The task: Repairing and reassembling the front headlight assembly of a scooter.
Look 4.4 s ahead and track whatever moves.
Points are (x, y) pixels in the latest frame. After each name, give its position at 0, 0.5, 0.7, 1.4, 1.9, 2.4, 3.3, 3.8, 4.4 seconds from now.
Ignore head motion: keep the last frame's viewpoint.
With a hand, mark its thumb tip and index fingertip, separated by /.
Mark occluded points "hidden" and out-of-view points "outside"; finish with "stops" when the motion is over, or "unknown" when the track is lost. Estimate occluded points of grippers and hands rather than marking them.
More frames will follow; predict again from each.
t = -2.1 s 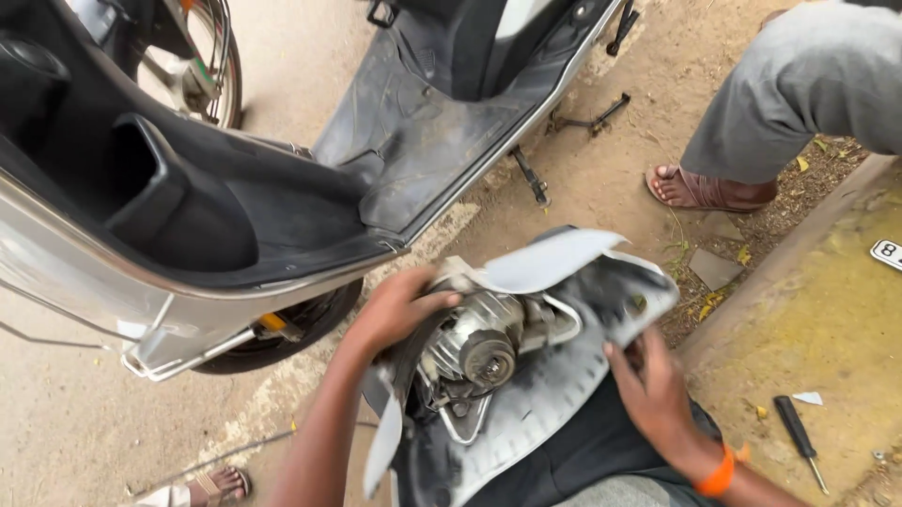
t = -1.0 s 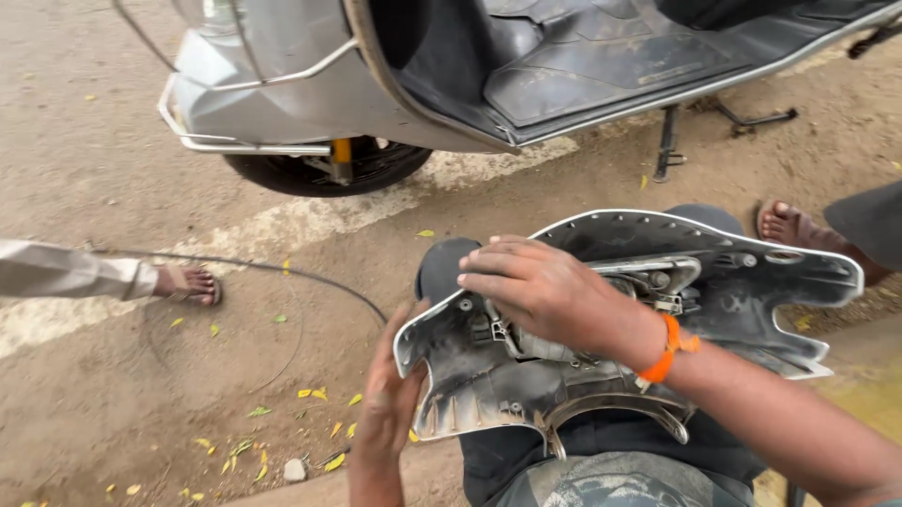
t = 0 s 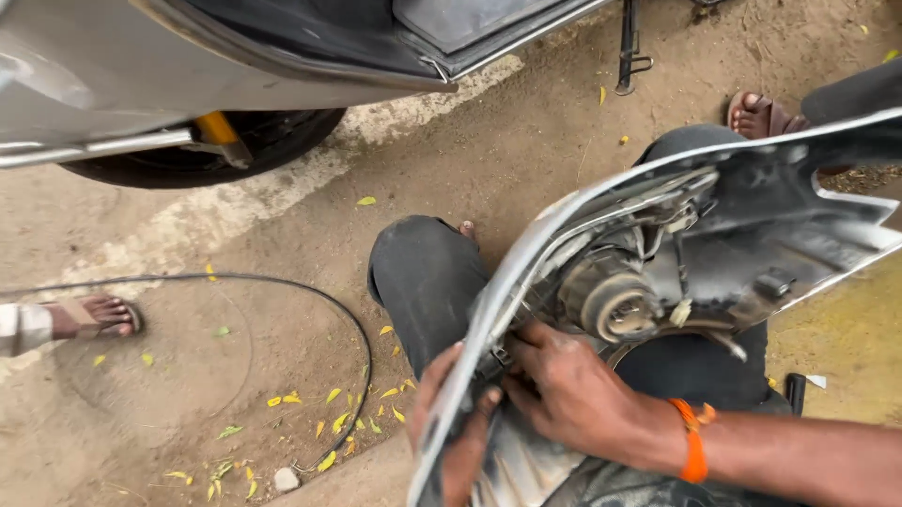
silver headlight cowl with lamp: (627, 296) (606, 274) (613, 272) (556, 258) (559, 277) (576, 277) (583, 307) (576, 336) (560, 312)
left hand: (499, 385)/(460, 344) (477, 388)/(454, 347) (476, 392)/(456, 352) (428, 383)/(432, 375) (404, 391)/(408, 403) (456, 408)/(438, 389) (501, 335)/(454, 356) (484, 330)/(462, 353) (496, 327)/(450, 323)
right hand: (511, 380)/(502, 343) (482, 385)/(517, 340) (482, 381)/(535, 342) (534, 402)/(534, 355) (554, 446)/(545, 394) (565, 449)/(557, 392) (563, 436)/(536, 387) (546, 421)/(510, 378) (835, 340)/(871, 284)

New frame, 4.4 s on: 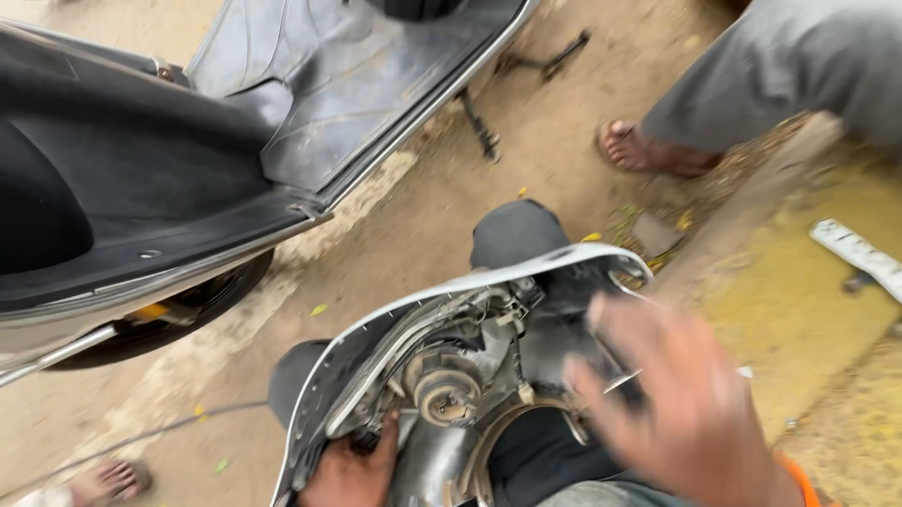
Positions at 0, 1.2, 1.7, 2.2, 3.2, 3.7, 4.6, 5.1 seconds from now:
silver headlight cowl with lamp: (458, 380) (453, 374) (440, 352) (426, 327) (384, 367) (414, 354) (391, 359) (392, 352)
small white plastic piece: (744, 372) (744, 372) (744, 372) (744, 372) (718, 365) (729, 325) (410, 337) hidden
left hand: (392, 414)/(357, 419) (389, 409)/(363, 440) unknown
right hand: (562, 404)/(576, 347) (487, 323)/(526, 310) (698, 337)/(686, 323) (726, 373)/(728, 361) (730, 368)/(737, 354) (745, 330)/(752, 314) (494, 304)/(487, 290) (476, 278)/(476, 275)

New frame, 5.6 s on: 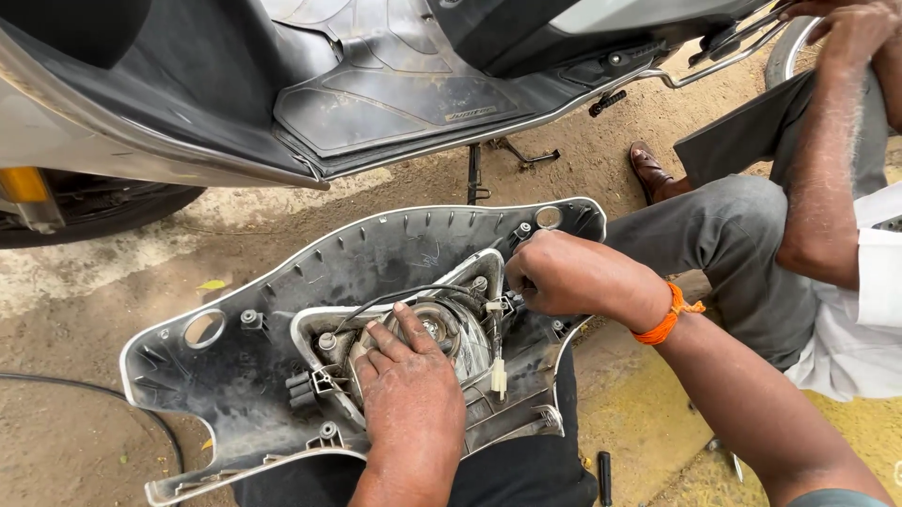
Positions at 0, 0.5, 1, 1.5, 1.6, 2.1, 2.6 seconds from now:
silver headlight cowl with lamp: (399, 342) (394, 343) (394, 343) (428, 366) (431, 364) stops
small white plastic piece: hidden hidden (513, 299) (521, 328) (535, 320) (542, 317) (542, 315)
left hand: (427, 371)/(392, 309) (441, 364)/(392, 306) (427, 370)/(391, 306) (443, 398)/(414, 363) (444, 397)/(415, 368) (448, 396)/(422, 376) (444, 394)/(422, 375)
right hand: (529, 296)/(528, 291) (528, 298)/(525, 289) (528, 299)/(523, 292) (538, 335)/(538, 321) (550, 329)/(552, 316) (552, 329)/(561, 321) (548, 327)/(569, 335)

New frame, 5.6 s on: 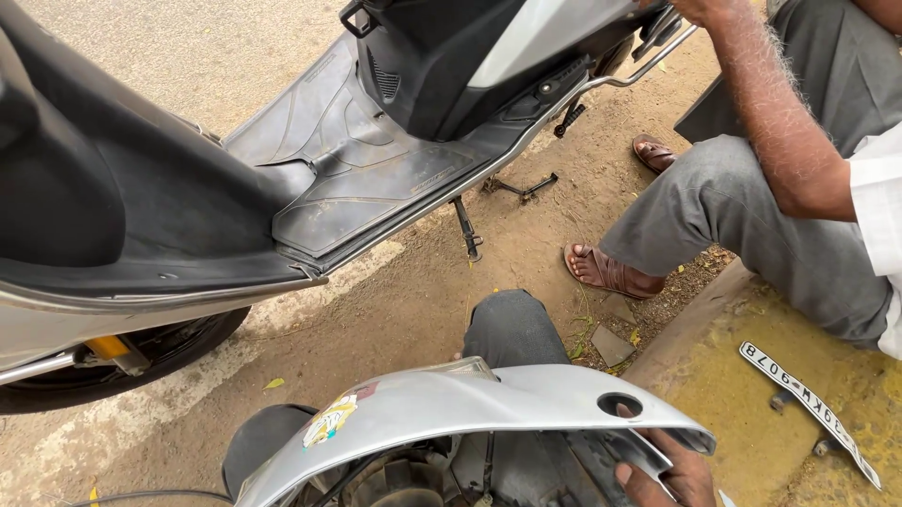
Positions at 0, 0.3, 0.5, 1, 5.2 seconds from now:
silver headlight cowl with lamp: (458, 444) (458, 450) (425, 438) (417, 448) (124, 136)
right hand: (625, 468)/(625, 413) (636, 438)/(642, 385) (613, 405)/(621, 357) (612, 442)/(638, 436) outside

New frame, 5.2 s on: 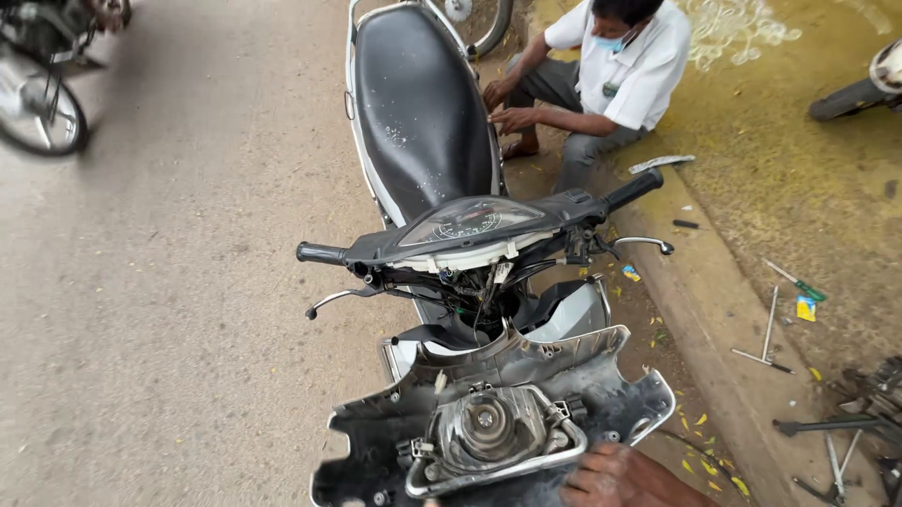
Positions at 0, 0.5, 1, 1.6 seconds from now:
silver headlight cowl with lamp: (490, 430) (489, 453) (488, 479) (521, 474)
right hand: (609, 471)/(604, 470) outside/(554, 501) (485, 383)/(467, 365) (468, 358)/(460, 348)

